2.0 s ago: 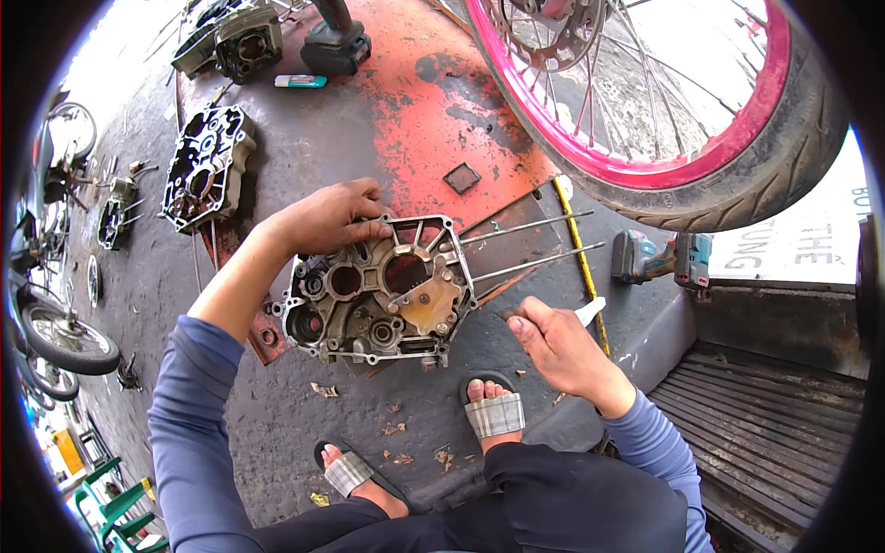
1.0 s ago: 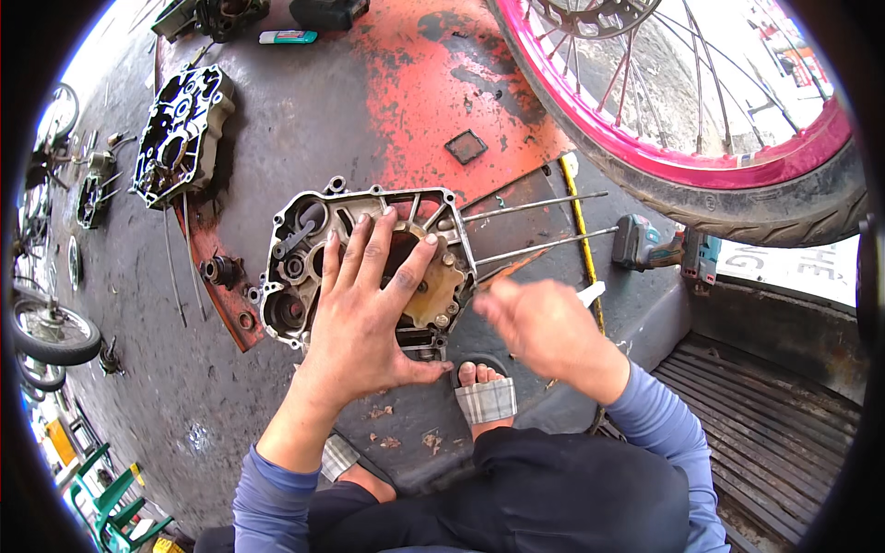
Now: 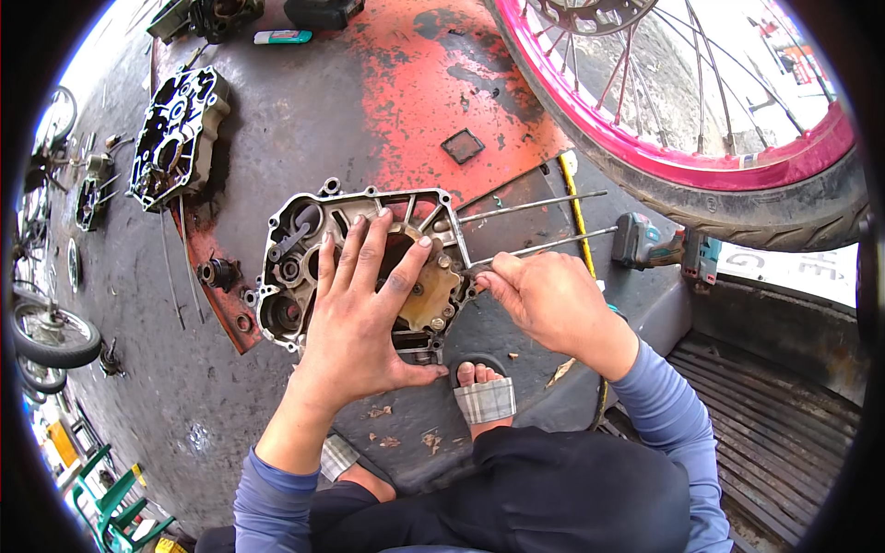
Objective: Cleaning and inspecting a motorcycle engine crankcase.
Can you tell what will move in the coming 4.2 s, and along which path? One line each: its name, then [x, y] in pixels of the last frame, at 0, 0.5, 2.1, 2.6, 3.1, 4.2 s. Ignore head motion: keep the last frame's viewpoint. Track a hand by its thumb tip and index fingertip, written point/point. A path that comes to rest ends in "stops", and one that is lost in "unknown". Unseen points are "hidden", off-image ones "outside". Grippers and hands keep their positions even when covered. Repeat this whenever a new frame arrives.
teal utility knife: [478, 275] [483, 275] hidden [484, 286] [484, 293] [472, 319]
right hand: [481, 289]/[509, 289] [484, 289]/[511, 292] [487, 308]/[510, 311] [489, 299]/[515, 302] [489, 302]/[513, 303] [475, 330]/[498, 329]

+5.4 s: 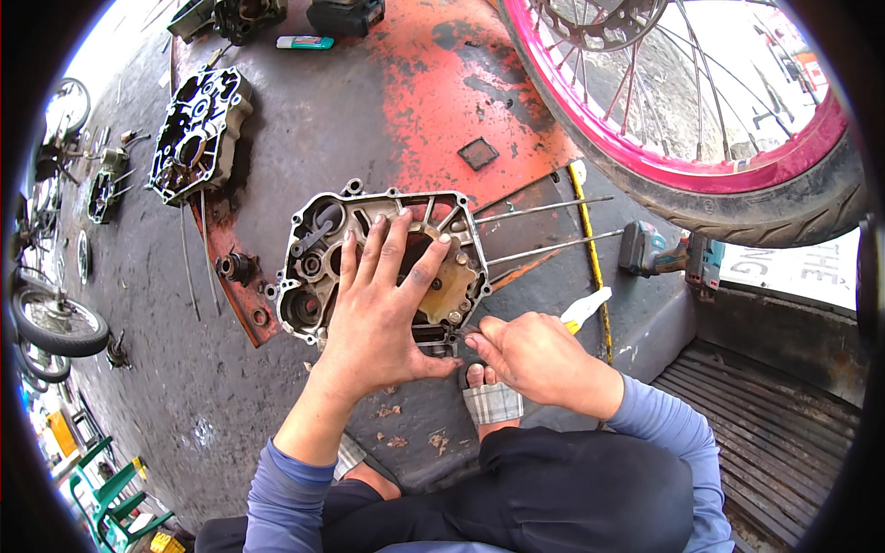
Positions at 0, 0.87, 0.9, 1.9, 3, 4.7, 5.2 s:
silver crankcase half with brown plate and two long studs: hidden [379, 273] [379, 273] [384, 272] [386, 263] [384, 255] [389, 253]
teal utility knife: [472, 330] [485, 348] [491, 356] [587, 354] [509, 338] hidden [488, 337]
right hand: [471, 344]/[494, 344] [493, 358]/[512, 359] [501, 368]/[518, 369] [488, 365]/[503, 358] [509, 361]/[530, 364] [489, 366]/[502, 379] [476, 353]/[488, 368]

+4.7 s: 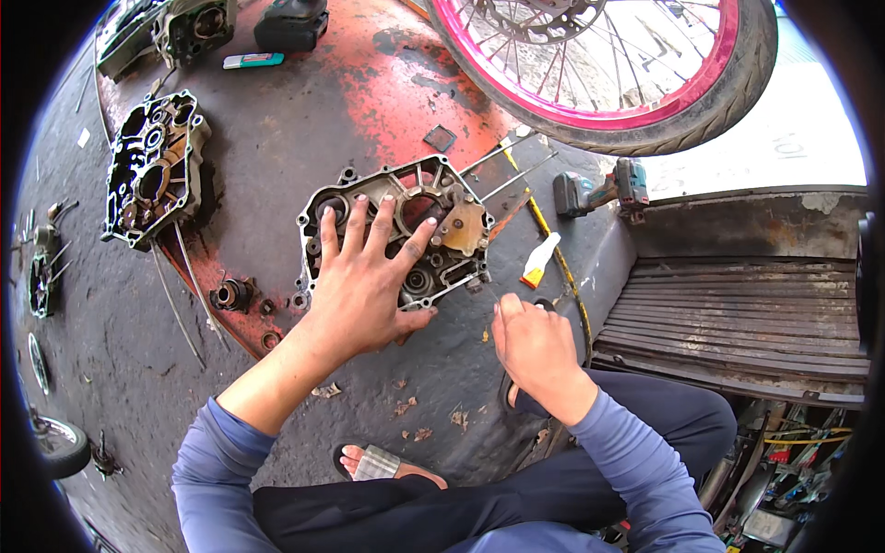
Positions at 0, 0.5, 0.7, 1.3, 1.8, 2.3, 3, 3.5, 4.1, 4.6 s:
teal utility knife: hidden [491, 288] [494, 292] [615, 289] [626, 293] [624, 289] [623, 288] [598, 294] [550, 272] [545, 270]
right hand: [497, 314]/[513, 321] [487, 303]/[501, 314] [496, 305]/[509, 314] [532, 306]/[533, 297] [530, 305]/[535, 298] [529, 300]/[533, 289] [522, 292]/[529, 283] [604, 307]/[610, 289] [549, 247]/[528, 258] [550, 275]/[546, 285]

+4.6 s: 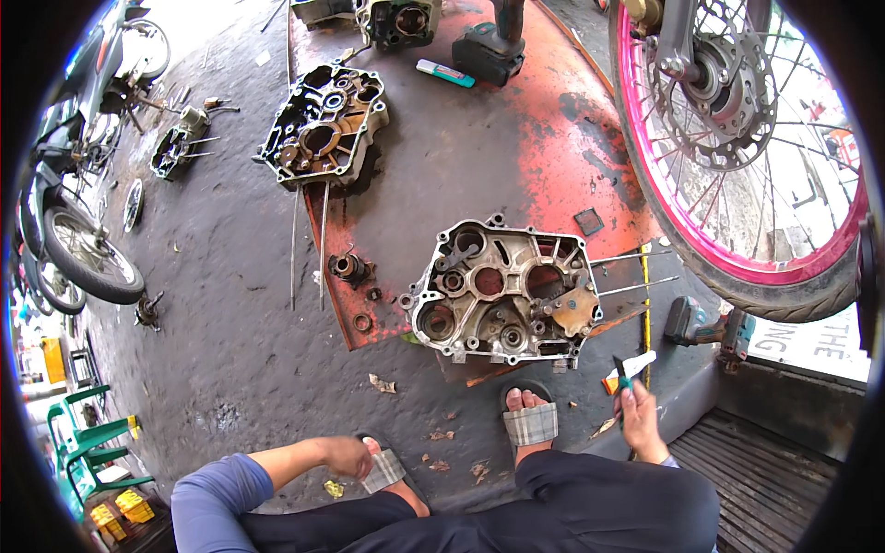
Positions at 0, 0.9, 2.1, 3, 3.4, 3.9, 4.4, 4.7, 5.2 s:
silver crankcase half with brown plate and two long studs: [503, 292] [480, 311] [492, 317] [493, 291] [273, 363] [196, 436] [193, 427] [214, 429] [233, 428]
teal utility knife: [624, 382] [532, 186] [518, 178] [518, 160] [542, 167] stops
thin flat-tipped metal scraper: hidden hidden hidden hidden hidden [567, 337] [305, 440] [227, 399] [266, 417]
left hand: [372, 488]/[358, 477] [479, 349]/[466, 326] [476, 341]/[466, 324] [454, 339]/[442, 314] [148, 387]/[159, 318] [230, 466]/[191, 423] [242, 448]/[207, 419] [258, 449]/[219, 415] [270, 452]/[240, 404]
right hand: [625, 388]/[616, 396] [440, 300]/[468, 274] [440, 293]/[463, 269] [508, 169]/[515, 142] [589, 277]/[595, 271] [594, 339]/[586, 327] [308, 455]/[297, 442] [228, 407]/[223, 390] [259, 419]/[266, 411]

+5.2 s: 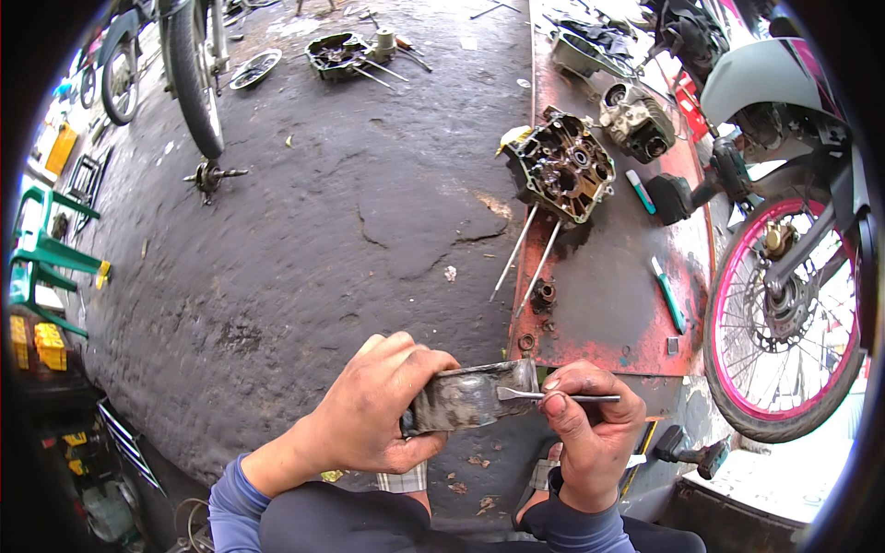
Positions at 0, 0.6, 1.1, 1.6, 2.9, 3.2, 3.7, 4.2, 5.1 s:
silver crankcase half with brown plate and two long studs: [467, 397] [492, 384] [500, 382] [507, 366] [503, 356] [502, 343] [509, 353] [503, 361] [496, 365]
thin flat-tipped metal scraper: [557, 397] [566, 421] [578, 419] [565, 408] [585, 382] [577, 342] hidden hidden hidden
left hand: [435, 431]/[455, 370] [463, 421]/[481, 359] [466, 417]/[485, 358] [483, 410]/[494, 342] [483, 401]/[487, 329] [489, 387]/[486, 316] [500, 390]/[492, 330] stops
right hand: [543, 396]/[552, 391] [559, 416]/[553, 415] [579, 412]/[572, 402] [547, 402]/[544, 394] [559, 374]/[557, 370] [547, 336]/[553, 322] [513, 406]/[504, 391] [512, 420]/[504, 404] [499, 414]/[490, 389]

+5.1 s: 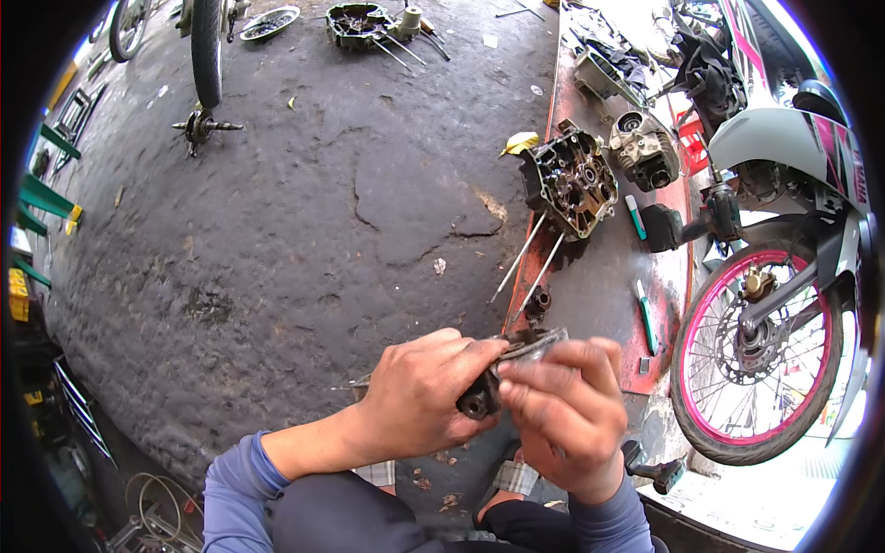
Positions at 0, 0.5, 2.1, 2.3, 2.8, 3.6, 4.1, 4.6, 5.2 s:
silver crankcase half with brown plate and two long studs: [503, 368] [508, 352] [506, 356] [503, 348] [504, 334] [492, 330] [352, 393] [358, 405] [359, 408]
thin flat-tipped metal scraper: hidden [569, 364] [590, 364] [592, 359] [544, 406] [545, 388] [433, 376] [400, 399] [398, 399]
left hand: [501, 400]/[505, 338] [496, 389]/[505, 310] [488, 400]/[506, 323] [484, 391]/[502, 315] [491, 380]/[498, 305] [481, 376]/[478, 293] [343, 425]/[354, 375] [347, 431]/[357, 387] [352, 434]/[354, 391]
right hand: [509, 418]/[507, 393] [536, 355]/[545, 343] [545, 365]/[556, 354] [547, 364]/[558, 353] [511, 373]/[518, 367] [503, 367]/[515, 361] [422, 375]/[416, 372] [399, 403]/[398, 397] [388, 400]/[405, 407]

